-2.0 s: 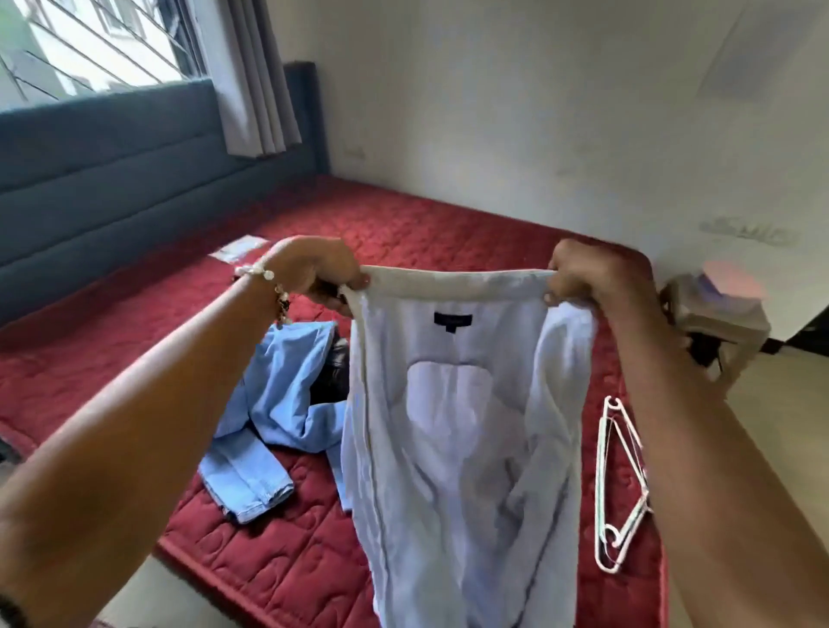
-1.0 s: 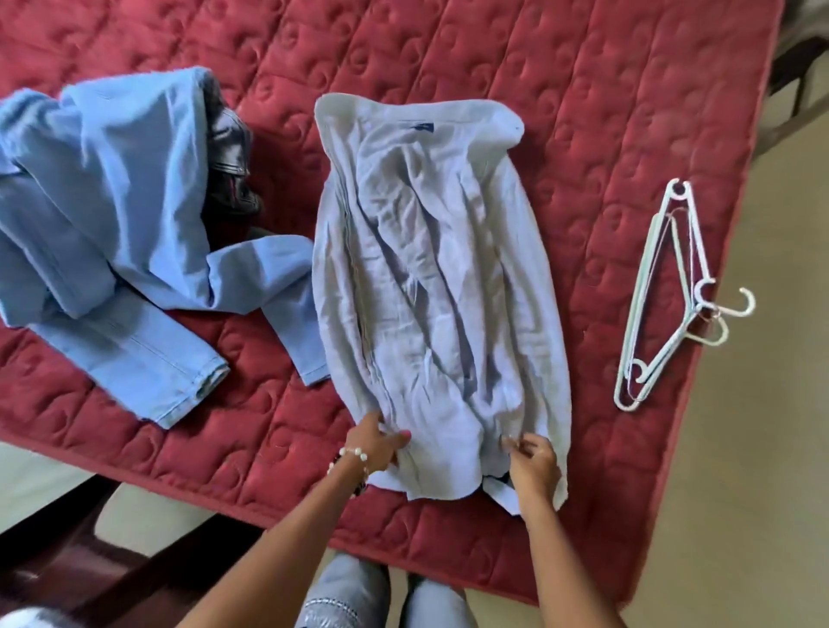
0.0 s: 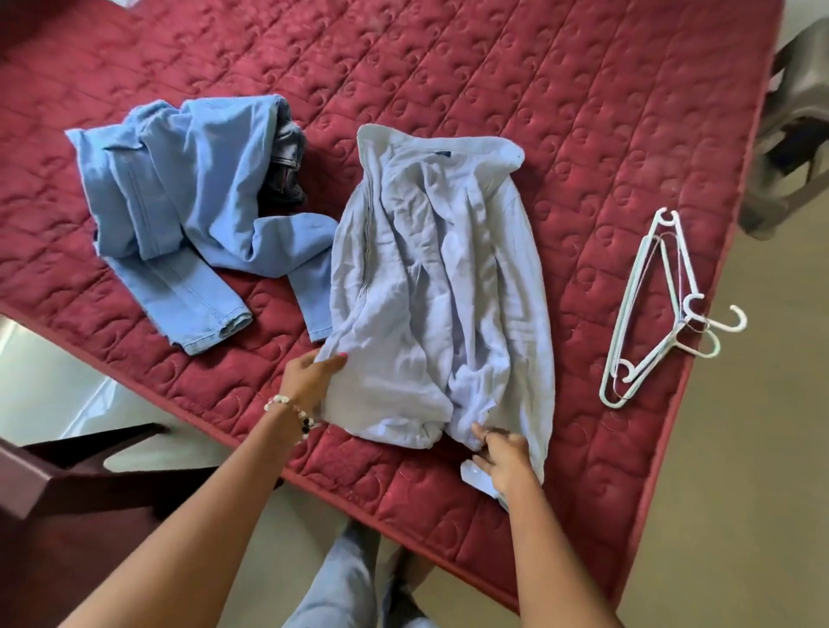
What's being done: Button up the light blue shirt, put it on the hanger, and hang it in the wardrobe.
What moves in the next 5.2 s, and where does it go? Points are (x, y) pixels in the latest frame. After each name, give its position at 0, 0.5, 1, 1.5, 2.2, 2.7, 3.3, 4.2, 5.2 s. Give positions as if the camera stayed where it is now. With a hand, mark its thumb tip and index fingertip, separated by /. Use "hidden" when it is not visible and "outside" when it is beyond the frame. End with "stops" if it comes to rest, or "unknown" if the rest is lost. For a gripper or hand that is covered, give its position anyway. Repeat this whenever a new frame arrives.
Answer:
light blue button-up shirt: (438, 291) (434, 313) (426, 321) (420, 329) (427, 303) (425, 305) (430, 332) (423, 323) (427, 317)
left hand: (347, 358)/(346, 353) (331, 345)/(320, 298) (309, 402)/(297, 386) (208, 338)/(243, 331) (358, 364)/(354, 388) (289, 343)/(279, 340) (322, 485)/(334, 479) (395, 407)/(399, 399) (407, 403)/(406, 407)
right hand: (467, 427)/(471, 429) (519, 390)/(523, 363) (464, 488)/(481, 448) (580, 421)/(576, 407) (488, 392)/(490, 399) (535, 404)/(546, 392) (469, 575)/(477, 547) (404, 443)/(417, 447) (417, 413)/(415, 404)

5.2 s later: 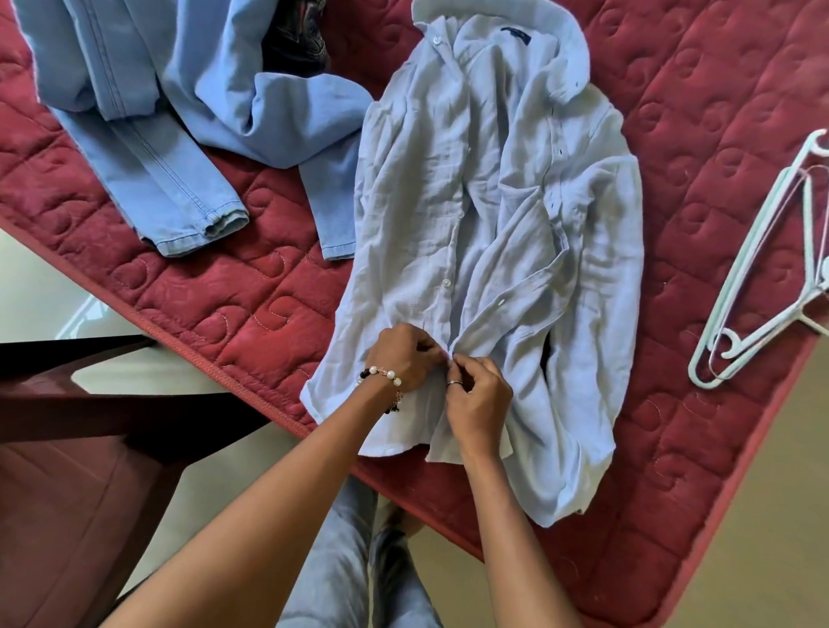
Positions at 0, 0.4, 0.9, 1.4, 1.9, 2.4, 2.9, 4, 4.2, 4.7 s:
left hand: (443, 352)/(439, 357) (439, 339)/(431, 365) (432, 348)/(422, 362) (426, 292)/(434, 287) (444, 288)/(441, 295) (462, 280)/(453, 290) (469, 282)/(460, 293) (456, 278)/(452, 292) (447, 277)/(442, 286) (449, 291)/(451, 293)
right hand: (454, 366)/(453, 355) (450, 362)/(448, 356) (436, 364)/(437, 364) (492, 310)/(495, 313) (482, 312)/(500, 311) (473, 299)/(470, 286) (488, 296)/(492, 289) (460, 296)/(463, 300) (454, 292)/(460, 300) (463, 291)/(461, 298)

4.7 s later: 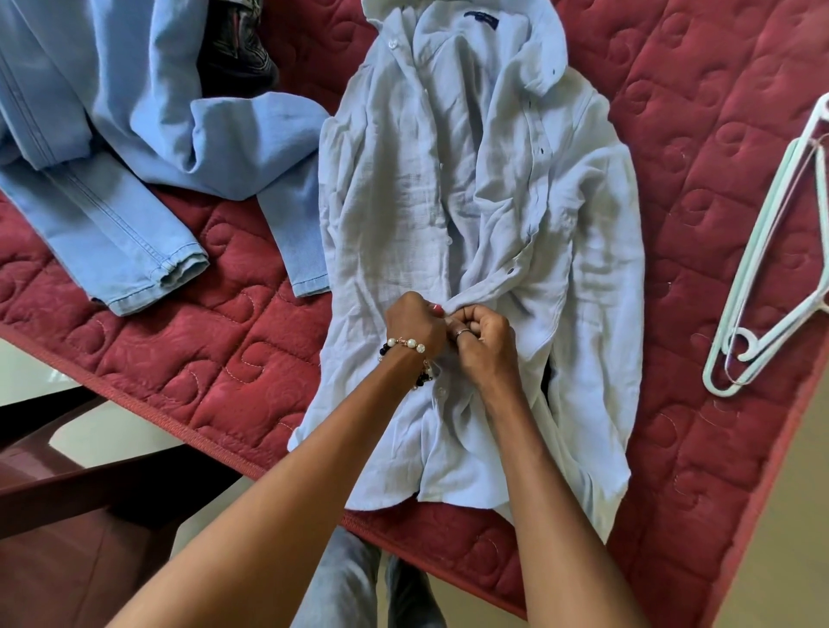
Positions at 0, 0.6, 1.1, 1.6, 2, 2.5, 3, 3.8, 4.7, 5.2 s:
left hand: (434, 321)/(437, 321) (437, 249)/(448, 244) (446, 235)/(440, 238) (436, 246)/(435, 248) (447, 241)/(443, 234) (449, 231)/(448, 227) (448, 226)/(448, 228) (451, 238)/(458, 236) (439, 227)/(438, 210) (442, 159)/(449, 159)
right hand: (450, 321)/(447, 328) (509, 258)/(528, 277) (493, 277)/(523, 282) (516, 302)/(523, 288) (530, 258)/(528, 274) (458, 230)/(460, 228) (472, 244)/(471, 239) (470, 242)/(463, 241) (460, 241)/(454, 247) (488, 161)/(501, 194)

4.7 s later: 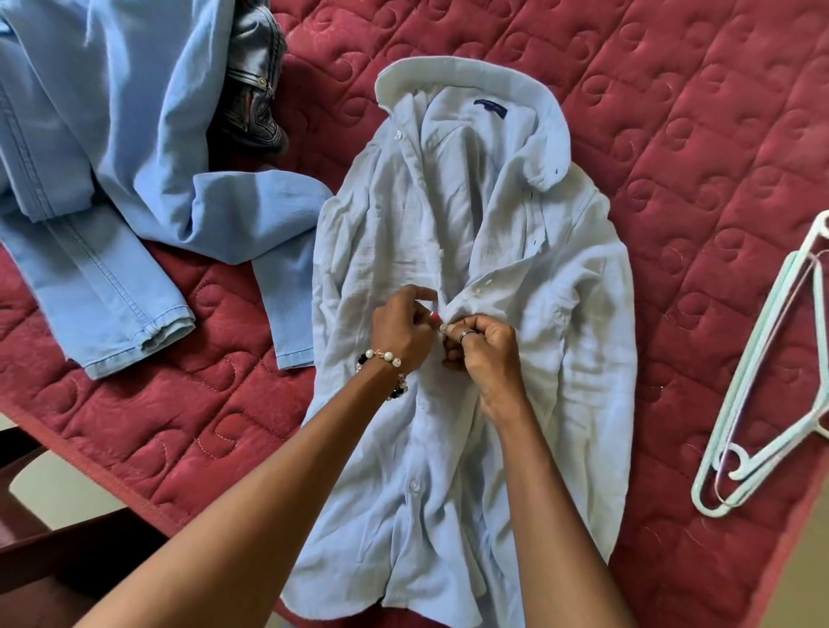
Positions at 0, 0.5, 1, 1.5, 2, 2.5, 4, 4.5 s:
left hand: (429, 315)/(430, 297) (439, 248)/(446, 247) (449, 242)/(445, 252) (440, 239)/(437, 249) (445, 243)/(442, 260) (431, 239)/(424, 263) (441, 172)/(436, 189) (453, 162)/(447, 181)
right hand: (449, 331)/(443, 338) (484, 253)/(495, 285) (473, 257)/(475, 263) (459, 249)/(451, 254) (447, 252)/(445, 245) (441, 255)/(439, 259) (460, 179)/(456, 168) (450, 178)/(453, 169)

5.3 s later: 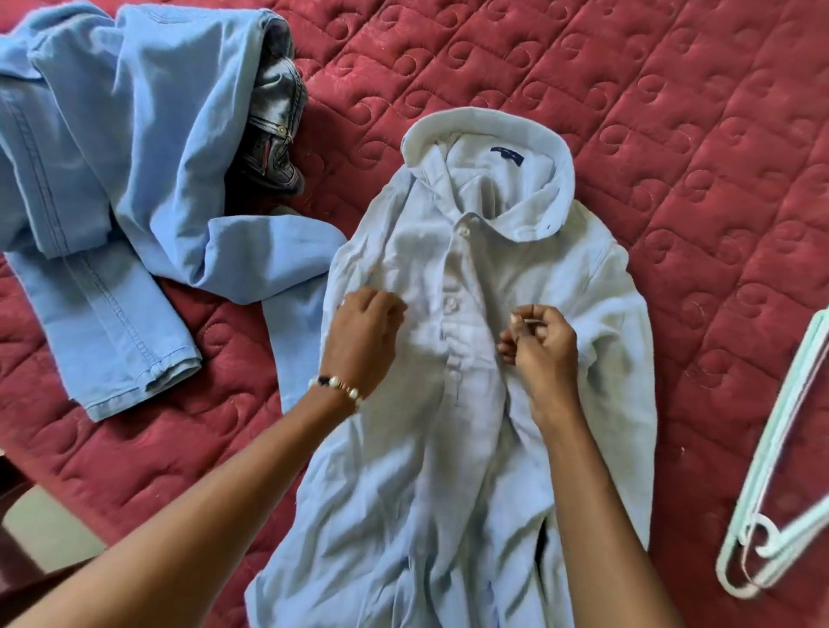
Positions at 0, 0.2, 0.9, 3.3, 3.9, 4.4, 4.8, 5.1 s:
light blue button-up shirt: (469, 382) (469, 382) (472, 398) (449, 478) (444, 506) (440, 525) (453, 510) (467, 488)
left hand: (396, 311)/(397, 313) (370, 479)/(360, 464) (315, 627)/(340, 580) (203, 549)/(215, 572) unknown
right hand: (516, 318)/(515, 319) (518, 440)/(523, 443) outside/(489, 621) outside unknown

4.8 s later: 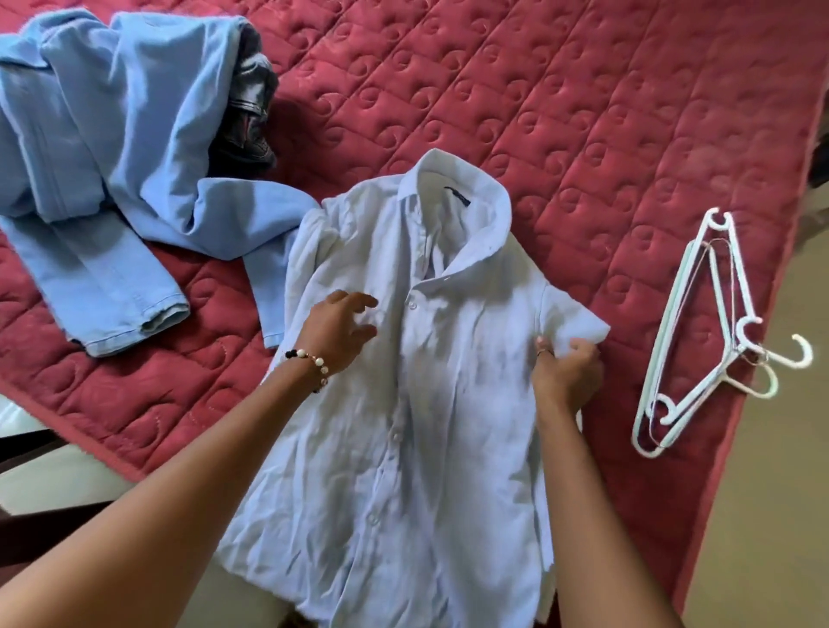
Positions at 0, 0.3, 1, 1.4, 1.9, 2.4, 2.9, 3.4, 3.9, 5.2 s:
light blue button-up shirt: (421, 421) (437, 393) (435, 356) (434, 342) (436, 338) (436, 343) (454, 342) stops
thin wire hanger: (700, 339) (700, 339) (700, 339) (700, 339) (700, 339) (700, 339) (700, 339) (697, 346) (696, 348) (530, 251)
left hand: (372, 333)/(373, 306) (381, 312)/(376, 270) (395, 205)/(396, 175) (398, 183)/(387, 185) (426, 182)/(424, 191) (456, 199)/(454, 184) (534, 240)/(552, 241) (543, 256)/(558, 262) (554, 265)/(568, 270) (514, 189)/(527, 192)
right hand: (544, 338)/(570, 342) (588, 285)/(583, 282) (558, 259)/(555, 253) (585, 231)/(581, 244) (523, 242)/(542, 233) (568, 245)/(563, 237) (701, 354)/(728, 363) (702, 369)/(719, 377) (712, 380)/(709, 386) (559, 295)/(557, 267)

